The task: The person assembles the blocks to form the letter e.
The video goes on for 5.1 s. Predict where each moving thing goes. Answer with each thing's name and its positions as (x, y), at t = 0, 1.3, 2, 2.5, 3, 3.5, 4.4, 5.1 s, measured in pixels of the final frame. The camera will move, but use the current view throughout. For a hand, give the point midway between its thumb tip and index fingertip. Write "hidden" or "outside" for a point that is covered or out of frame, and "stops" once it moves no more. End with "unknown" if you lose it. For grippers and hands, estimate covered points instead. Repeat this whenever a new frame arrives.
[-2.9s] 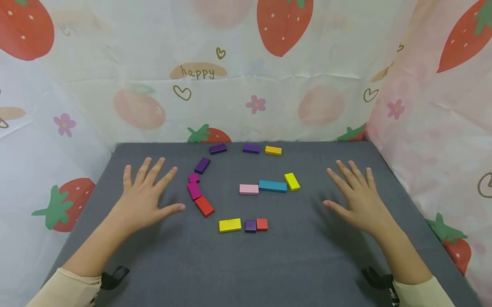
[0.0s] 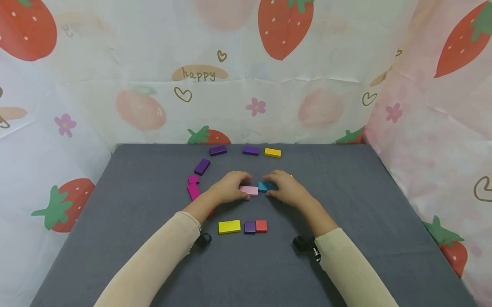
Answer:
right hand: (261, 184) (261, 185) (261, 185) (258, 182) (258, 182) (257, 182) (259, 180) (279, 173)

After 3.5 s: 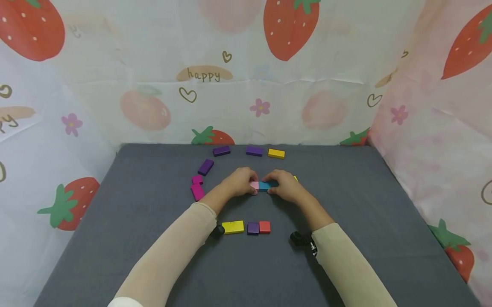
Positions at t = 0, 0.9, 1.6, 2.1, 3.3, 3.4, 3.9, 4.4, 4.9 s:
bright yellow block: (296, 179) (296, 179) (296, 179) (295, 185) (293, 181) (292, 180) (287, 174) (281, 172) (280, 172)
right hand: (261, 183) (263, 181) (283, 174) (288, 178) (287, 177) (286, 176) (281, 169) (275, 169) (274, 170)

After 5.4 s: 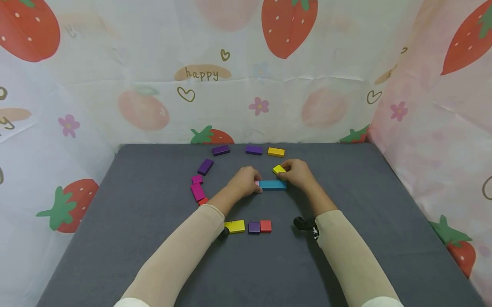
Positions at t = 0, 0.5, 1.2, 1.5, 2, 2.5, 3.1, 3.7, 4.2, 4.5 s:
right hand: (274, 169) (275, 169) (275, 169) (276, 168) (279, 155) (274, 150) stops

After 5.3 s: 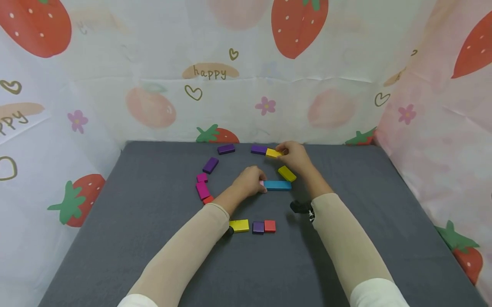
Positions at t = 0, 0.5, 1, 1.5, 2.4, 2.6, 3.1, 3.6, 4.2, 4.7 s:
orange-yellow block: (274, 153) (268, 160) (268, 163) stops
right hand: (271, 154) (266, 159) (265, 162) (265, 163) (266, 163) (266, 163) (266, 163) (267, 162) (278, 168) (282, 179)

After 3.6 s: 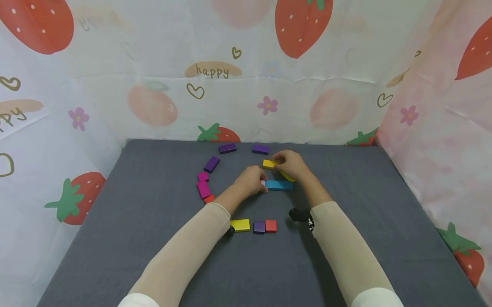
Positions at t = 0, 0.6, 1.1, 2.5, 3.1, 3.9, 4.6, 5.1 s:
left hand: (263, 182) (264, 182) (264, 182) (263, 182) (263, 182) (263, 183) (264, 174) (257, 151)
right hand: (268, 162) (279, 168) (283, 179) stops

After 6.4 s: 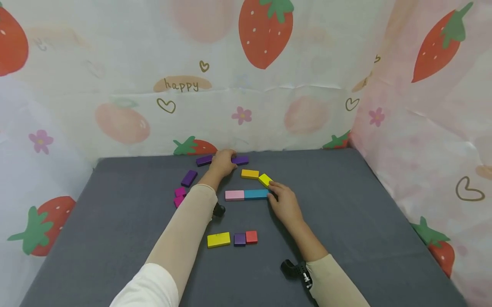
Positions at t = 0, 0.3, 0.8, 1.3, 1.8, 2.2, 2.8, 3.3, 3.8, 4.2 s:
purple rectangular block: (240, 160) (239, 160) (233, 164) (229, 173) (232, 176) stops
left hand: (235, 160) (235, 160) (230, 163) (225, 172) (227, 176) stops

